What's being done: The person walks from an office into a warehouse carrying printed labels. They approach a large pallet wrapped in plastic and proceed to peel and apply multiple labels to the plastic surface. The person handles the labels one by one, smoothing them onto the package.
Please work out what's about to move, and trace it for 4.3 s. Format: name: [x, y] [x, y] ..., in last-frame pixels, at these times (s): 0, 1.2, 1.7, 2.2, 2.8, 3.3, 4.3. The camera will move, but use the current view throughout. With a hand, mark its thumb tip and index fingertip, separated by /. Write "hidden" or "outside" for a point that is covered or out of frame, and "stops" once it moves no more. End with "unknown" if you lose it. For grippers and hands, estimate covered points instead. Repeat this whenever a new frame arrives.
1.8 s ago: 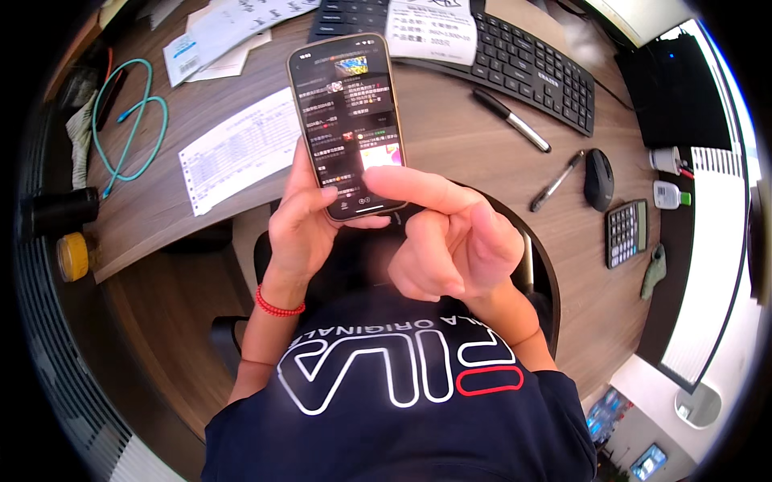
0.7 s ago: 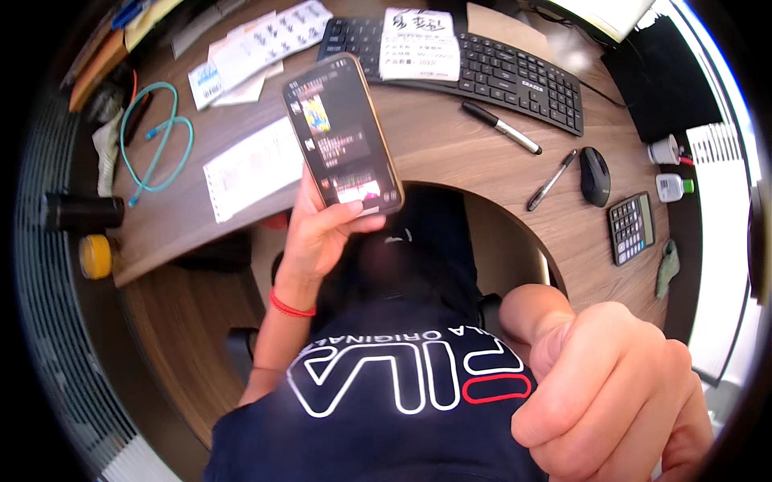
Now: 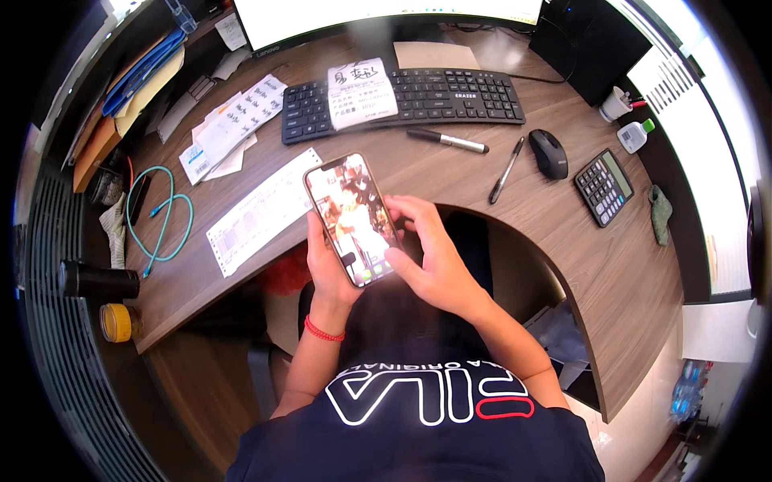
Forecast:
smartphone with gold edge: [353, 221] [230, 363] hidden hidden hidden hidden hidden
long white label with printed text and handwriting: [362, 94] [362, 94] [360, 102] [371, 120] [655, 142] [712, 245] [710, 340]
left hand: [308, 211]/[360, 186] [278, 365]/[307, 333] [301, 324]/[315, 312] [317, 139]/[314, 148] [636, 157]/[626, 154] [688, 228]/[682, 239] [698, 324]/[693, 333]
right hand: [391, 252]/[393, 203] [405, 116]/[409, 111] [378, 117]/[404, 121] [397, 129]/[393, 122] [647, 185]/[639, 165] [699, 289]/[696, 275] [684, 379]/[685, 368]

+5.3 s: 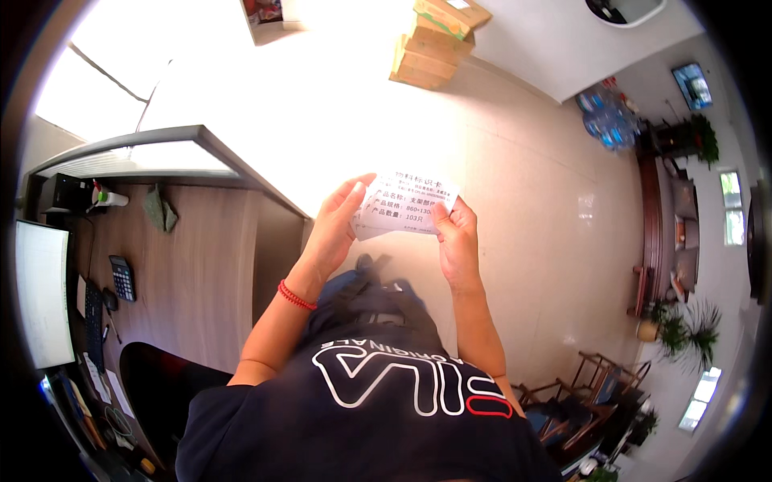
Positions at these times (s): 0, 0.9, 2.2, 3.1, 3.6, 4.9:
long white label with printed text and handwriting: [413, 193] [172, 74] hidden hidden hidden hidden
left hand: [365, 190]/[376, 176] [191, 81]/[188, 81] unknown
right hand: [434, 202]/[425, 186] [200, 51]/[191, 59] unknown

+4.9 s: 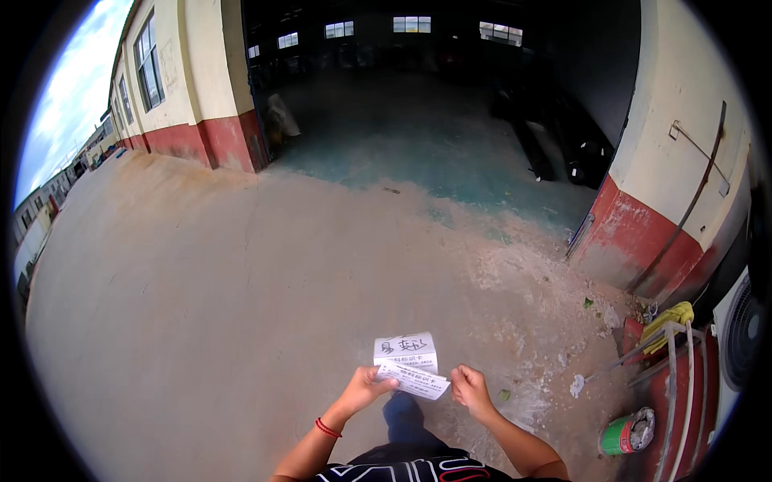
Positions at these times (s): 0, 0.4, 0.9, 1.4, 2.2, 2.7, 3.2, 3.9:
long white label with printed text and handwriting: [407, 355] [348, 233] [370, 133] [373, 97] [376, 85] [372, 80] [384, 71] [379, 67]
small white labels with handwriting and print: [413, 381] [354, 249] [360, 138] [332, 125] [369, 86] [368, 82] [375, 75] [363, 78]
left hand: [395, 382]/[398, 378] [345, 247]/[347, 247] [354, 138]/[356, 138] [329, 124]/[329, 126] [370, 86]/[371, 87] [367, 81]/[366, 82] [373, 74]/[372, 74] [361, 77]/[361, 77]
right hand: [454, 371]/[455, 385] [363, 226]/[355, 233] [378, 126]/[374, 130] [376, 96]/[375, 98] [378, 83]/[379, 84] [376, 79]/[376, 79] [388, 71]/[388, 71] [382, 66]/[381, 66]

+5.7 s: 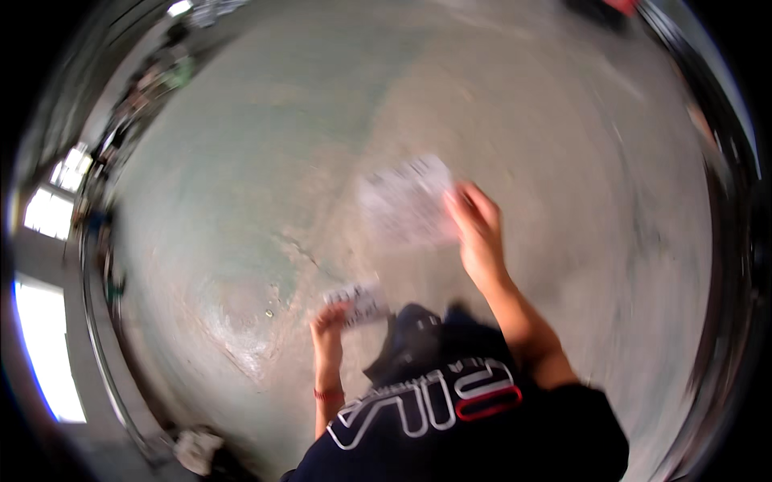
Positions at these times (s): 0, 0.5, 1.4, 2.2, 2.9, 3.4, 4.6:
long white label with printed text and handwriting: [408, 202] [386, 84] [336, 16] outside outside outside outside
small white labels with handwriting and print: [355, 305] [331, 143] [311, 41] outside outside hidden hidden
left hand: [344, 313]/[351, 308] [325, 148]/[325, 143] [306, 43]/[305, 42] [307, 2]/[308, 0] outside outside outside
right hand: [454, 197]/[453, 204] [402, 74]/[401, 78] [344, 7]/[343, 9] outside outside outside outside

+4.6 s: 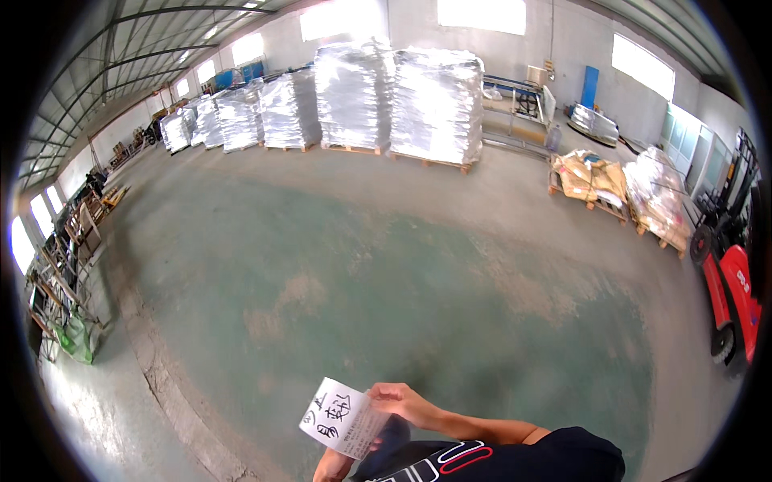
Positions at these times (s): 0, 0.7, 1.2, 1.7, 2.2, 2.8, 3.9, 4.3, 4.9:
long white label with printed text and handwriting: [344, 418] [364, 181] [342, 141] [356, 115] [349, 101] [352, 87] [356, 84] [355, 85] [364, 86]
left hand: [362, 419]/[371, 409] [364, 191]/[362, 178] [347, 145]/[344, 146] [357, 119]/[354, 117] [349, 105]/[346, 103] [345, 89]/[348, 89] stops
right hand: [373, 405]/[365, 406] [378, 182]/[373, 183] [351, 136]/[348, 137] [364, 112]/[362, 113] [357, 99]/[356, 101] [357, 86]/[356, 87] [358, 84]/[357, 85] [356, 84]/[355, 85] [365, 85]/[365, 85]

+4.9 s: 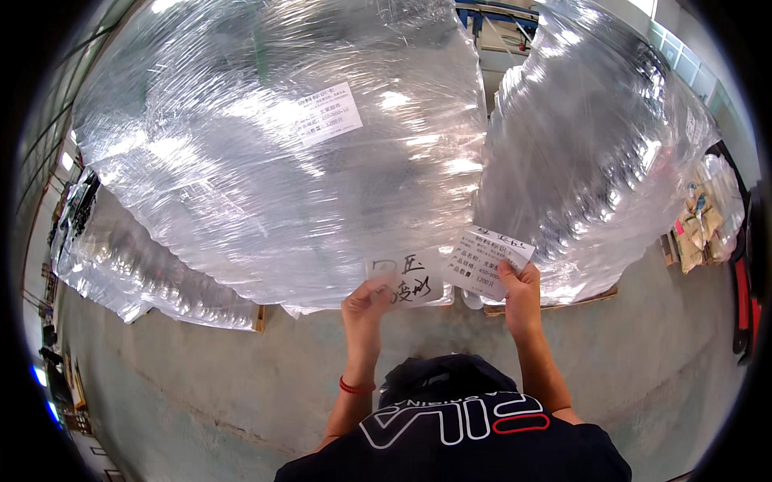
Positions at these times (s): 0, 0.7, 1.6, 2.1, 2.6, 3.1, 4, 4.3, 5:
long white label with printed text and handwriting: [487, 261] [603, 333] [648, 386] [687, 360] [714, 368] [723, 365] hidden hidden hidden
small white labels with handwriting and print: [405, 278] [532, 326] [656, 337] [688, 336] [717, 351] [734, 334] hidden hidden hidden
left hand: [390, 291]/[394, 278] [512, 335]/[525, 328] [649, 362]/[649, 362] [689, 337]/[687, 341] [715, 358]/[712, 361] [722, 359]/[720, 358] unknown
right hand: [502, 264]/[495, 254] [611, 341]/[613, 328] [648, 400]/[649, 383] [689, 369]/[686, 362] [714, 375]/[714, 371] [729, 363]/[731, 358] unknown

